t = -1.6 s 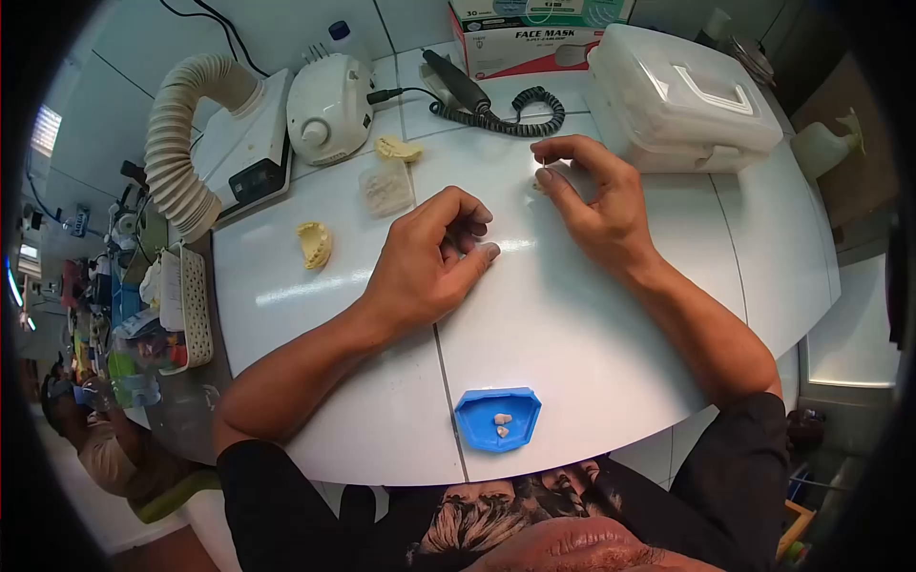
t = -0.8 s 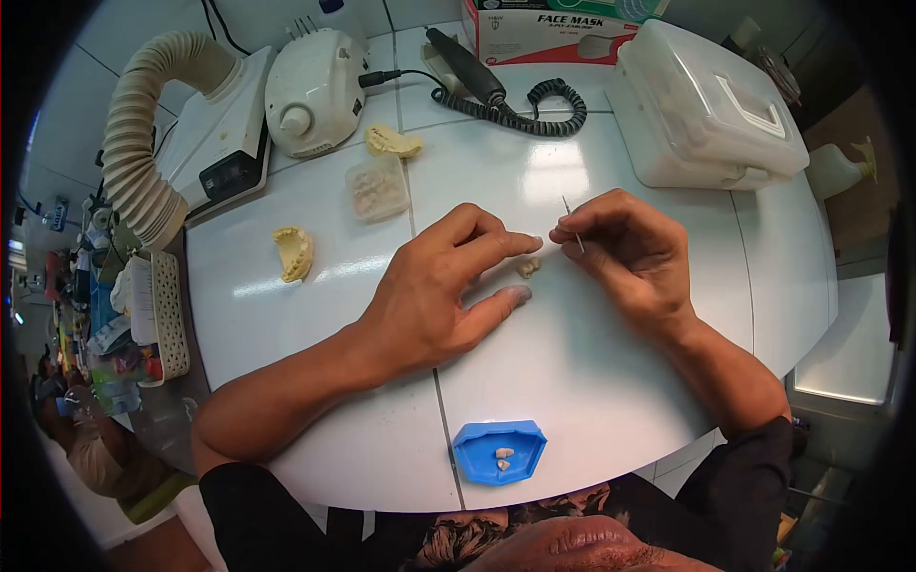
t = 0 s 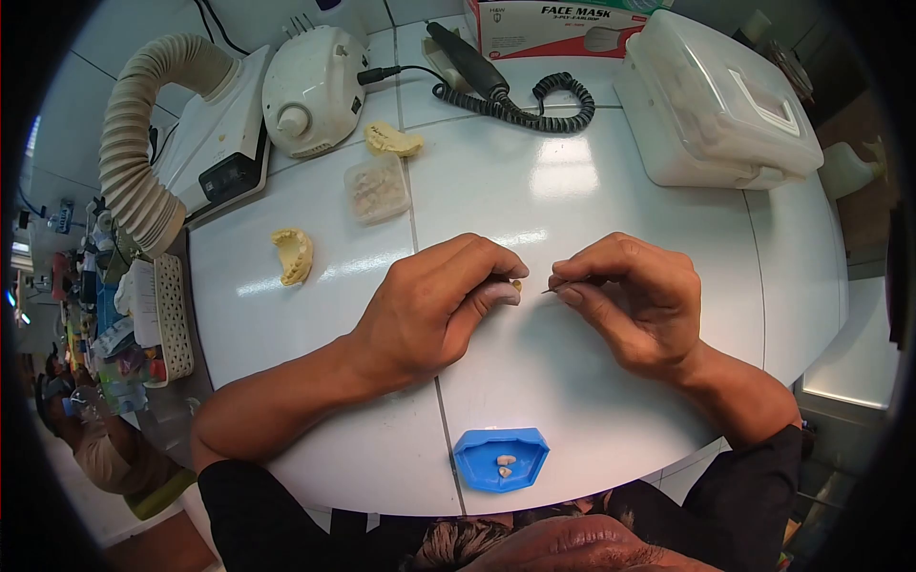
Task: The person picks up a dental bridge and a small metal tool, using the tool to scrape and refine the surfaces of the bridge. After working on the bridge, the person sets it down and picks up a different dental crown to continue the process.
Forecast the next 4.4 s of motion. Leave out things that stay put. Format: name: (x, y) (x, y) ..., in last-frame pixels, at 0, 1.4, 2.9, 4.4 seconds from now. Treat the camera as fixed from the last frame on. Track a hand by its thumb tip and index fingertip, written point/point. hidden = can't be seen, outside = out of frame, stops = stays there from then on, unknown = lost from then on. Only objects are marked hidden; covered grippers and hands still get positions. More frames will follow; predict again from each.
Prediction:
small ivory dental bridge: (515, 285) (529, 304) (526, 314) (527, 316)
thin metal tool: (555, 289) (541, 305) (545, 310) (536, 314)
left hand: (502, 297)/(514, 278) (500, 322)/(509, 309) (500, 325)/(499, 322) (502, 328)/(498, 324)
right hand: (569, 289)/(559, 272) (564, 307)/(560, 307) (564, 308)/(561, 300) (558, 319)/(553, 311)

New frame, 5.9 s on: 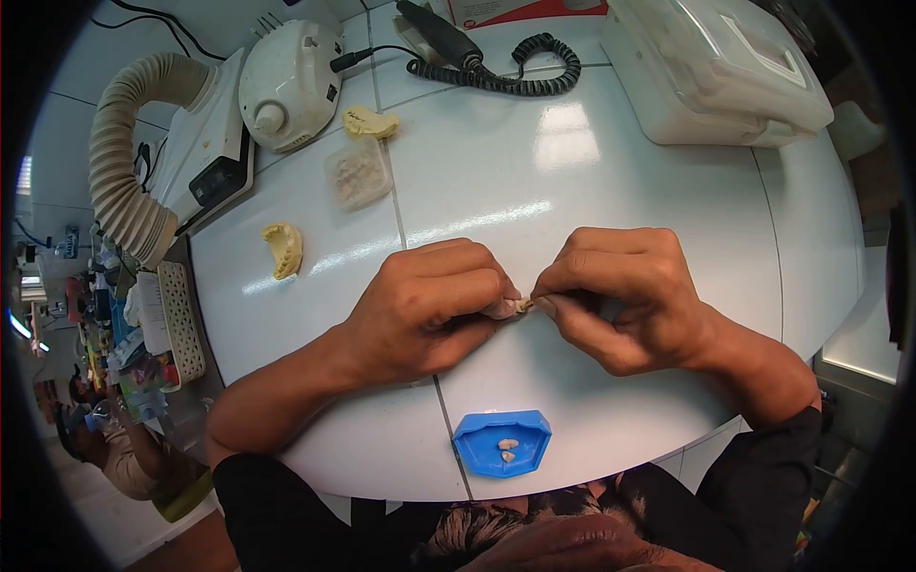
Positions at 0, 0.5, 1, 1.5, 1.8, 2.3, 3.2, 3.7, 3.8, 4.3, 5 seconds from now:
small ivory dental bridge: (521, 305) (516, 291) (514, 287) (516, 287) (518, 288) (519, 292) (521, 296) (523, 299) stops
right hand: (565, 299)/(554, 296) (557, 291)/(554, 285) (544, 305)/(555, 298) (553, 305)/(563, 303) (553, 306)/(563, 304) (558, 310)/(568, 305) (561, 321)/(579, 324) (560, 322)/(575, 320) (558, 323)/(569, 318) (561, 324)/(571, 319) (566, 317)/(574, 314)

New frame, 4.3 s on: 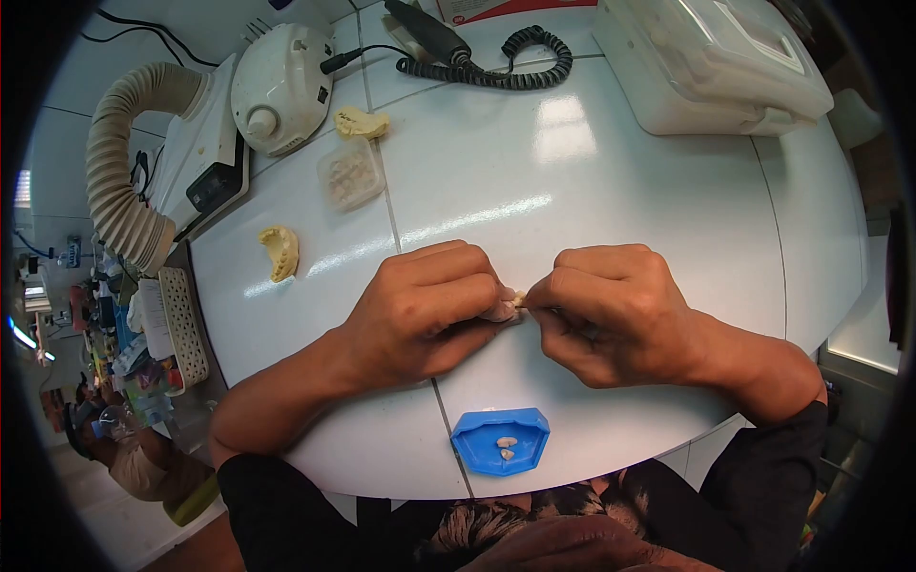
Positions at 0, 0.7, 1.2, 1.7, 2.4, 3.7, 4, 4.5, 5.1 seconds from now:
small ivory dental bridge: (517, 299) (518, 303) (515, 301) (516, 299) (517, 300) (493, 289) (497, 290) (497, 294) (509, 287)
thin metal tool: (525, 306) (539, 309) (535, 302) (531, 303) hidden (527, 265) (540, 270) (522, 287) (519, 287)
left hand: (492, 326)/(492, 315) (489, 325)/(490, 316) (489, 315)/(488, 306) (491, 315)/(500, 301) (494, 318)/(503, 305) (498, 308)/(489, 281) (499, 311)/(482, 281) (502, 315)/(496, 290) (488, 307)/(506, 289)
right hand: (556, 321)/(565, 316) (561, 314)/(568, 311) (565, 303)/(558, 305) (554, 309)/(567, 307) (553, 305)/(552, 307) (552, 281)/(549, 276) (557, 277)/(559, 269) (553, 288)/(550, 285) (552, 291)/(557, 291)

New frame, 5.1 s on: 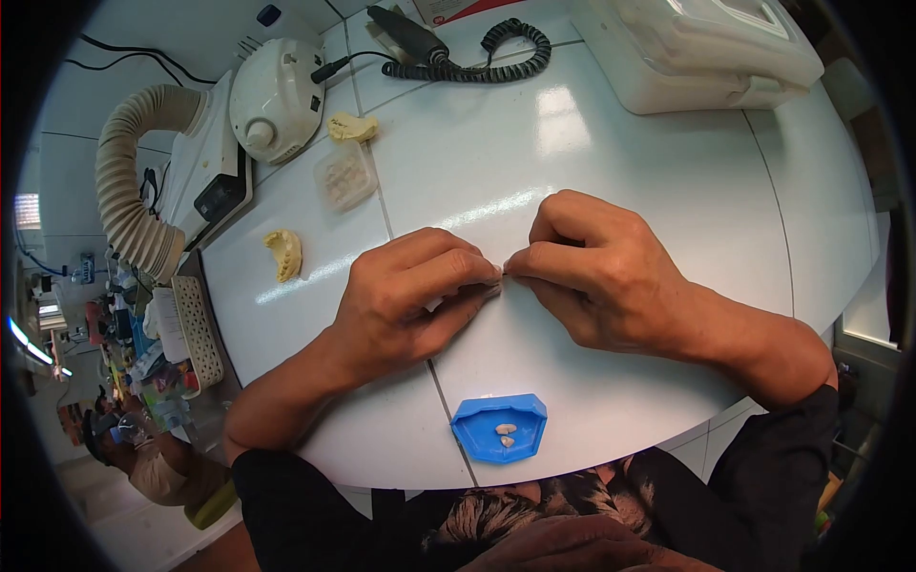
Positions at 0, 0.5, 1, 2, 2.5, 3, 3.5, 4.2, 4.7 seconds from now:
small ivory dental bridge: (498, 275) (503, 282) (498, 281) (495, 275) (493, 274) (493, 276) (489, 280) (491, 280) (490, 257)
thin metal tool: (507, 273) (517, 278) (528, 268) (523, 277) (520, 271) (517, 269) (513, 276) (514, 277) (529, 229)
left hand: (479, 295)/(494, 275) (482, 301)/(500, 280) (474, 296)/(483, 278) (472, 292)/(482, 271) (475, 294)/(480, 272) (472, 288)/(487, 270) (469, 288)/(488, 274) (471, 287)/(488, 274) (476, 276)/(482, 257)
right hand: (540, 276)/(543, 275) (541, 286)/(552, 282) (550, 273)/(550, 266) (549, 284)/(549, 276) (546, 279)/(547, 273) (546, 277)/(542, 270) (544, 276)/(538, 270) (550, 276)/(541, 271) (541, 232)/(546, 234)

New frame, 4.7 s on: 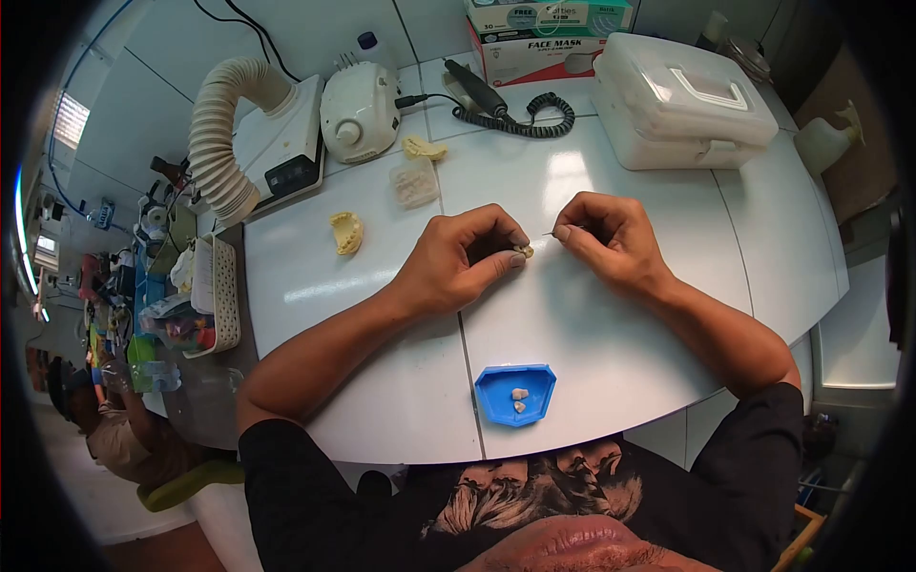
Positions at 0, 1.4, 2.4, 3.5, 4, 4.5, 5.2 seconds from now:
thin metal tool: (552, 233) (544, 237) (541, 245) (540, 253) stops
left hand: (513, 262)/(517, 250) (507, 260)/(495, 255) (509, 259)/(514, 243) (515, 264)/(519, 249) (515, 269)/(511, 254) (514, 271)/(511, 258) (515, 270)/(508, 261)
right hand: (561, 234)/(563, 239) (551, 243)/(557, 238) (551, 254)/(554, 246) (553, 258)/(560, 254) (555, 260)/(561, 256) (551, 261)/(559, 261) (550, 266)/(555, 258)

